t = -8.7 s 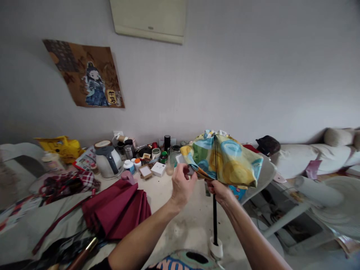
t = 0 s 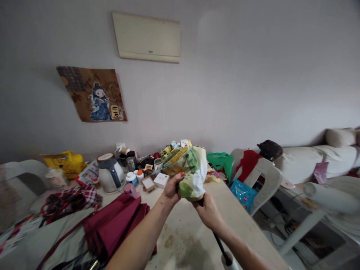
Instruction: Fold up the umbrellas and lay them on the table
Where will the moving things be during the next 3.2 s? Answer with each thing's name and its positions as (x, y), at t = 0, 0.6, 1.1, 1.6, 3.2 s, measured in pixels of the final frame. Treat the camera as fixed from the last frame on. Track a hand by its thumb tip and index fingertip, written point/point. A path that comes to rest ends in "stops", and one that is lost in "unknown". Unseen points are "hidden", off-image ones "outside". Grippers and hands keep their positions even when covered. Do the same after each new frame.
yellow, green and blue patterned folding umbrella: (190, 172) (186, 168) (185, 168) (183, 170) (198, 168)
left hand: (183, 175)/(185, 172) (187, 173)/(191, 168) unknown
right hand: (192, 202)/(196, 200) (206, 199)/(200, 192) (212, 173)/(200, 164) (216, 170)/(214, 167) (213, 184)/(211, 181)

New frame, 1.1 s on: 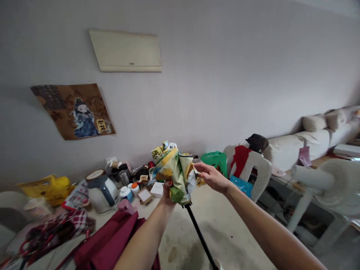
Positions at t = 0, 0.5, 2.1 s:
yellow, green and blue patterned folding umbrella: (177, 175) (175, 177) (191, 172)
right hand: (201, 175)/(191, 168) (206, 172)/(204, 169) (207, 185)/(205, 182)

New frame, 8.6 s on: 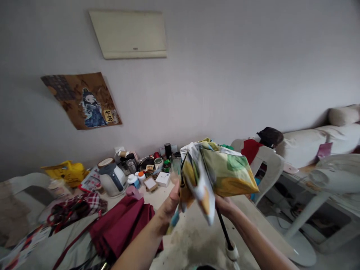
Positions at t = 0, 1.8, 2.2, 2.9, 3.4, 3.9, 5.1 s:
yellow, green and blue patterned folding umbrella: (209, 173) (194, 184) (191, 185) (192, 180) (195, 183) (182, 179) (188, 186)
left hand: (171, 194)/(189, 189) (195, 191)/(191, 175) (197, 187)/(190, 179) (201, 186)/(193, 176) (206, 192)/(194, 177) (184, 185)/(182, 179) (188, 195)/(194, 187)

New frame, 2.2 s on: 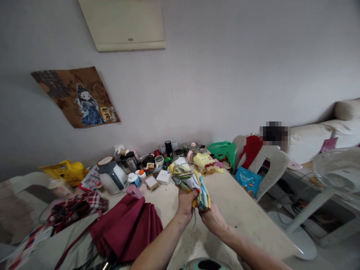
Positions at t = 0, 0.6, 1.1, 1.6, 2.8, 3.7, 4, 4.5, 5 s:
yellow, green and blue patterned folding umbrella: (192, 185) (194, 182) (198, 185) (184, 180) (189, 188) (183, 183) (187, 184) stops
left hand: (199, 188)/(192, 179) (204, 188)/(195, 177) (209, 195)/(196, 178) (186, 187)/(183, 179) (190, 198)/(196, 188) (183, 186)/(188, 185) (184, 186)/(190, 184) (184, 184)/(191, 183) (184, 187)/(188, 186)
right hand: (201, 208)/(194, 203) (204, 180)/(197, 182) (212, 187)/(211, 190) (206, 207)/(197, 195) (194, 183)/(197, 179) (193, 192)/(200, 194) (202, 180)/(204, 179) (197, 172)/(197, 162) (193, 211)/(197, 208)

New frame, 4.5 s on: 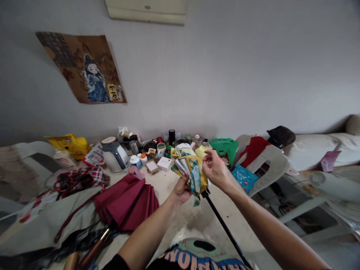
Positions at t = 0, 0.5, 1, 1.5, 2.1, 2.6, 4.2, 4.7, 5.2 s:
yellow, green and blue patterned folding umbrella: (191, 171) (191, 173) (186, 175) (182, 154) (200, 196) (210, 198) (195, 178) (196, 180) (199, 180)
left hand: (189, 172)/(194, 172) (188, 174)/(191, 174) (198, 174)/(188, 171) (185, 162)/(187, 159) (206, 207)/(209, 206) (223, 216)/(219, 202) (206, 174)/(200, 171) (200, 177)/(201, 174) (208, 185)/(206, 179)
right hand: (204, 162)/(204, 153) (193, 198)/(197, 195) (197, 199)/(195, 193) (206, 158)/(204, 150) (199, 190)/(195, 181) (210, 185)/(206, 170) (204, 169)/(205, 176) (221, 174)/(219, 179) (218, 181)/(208, 174)

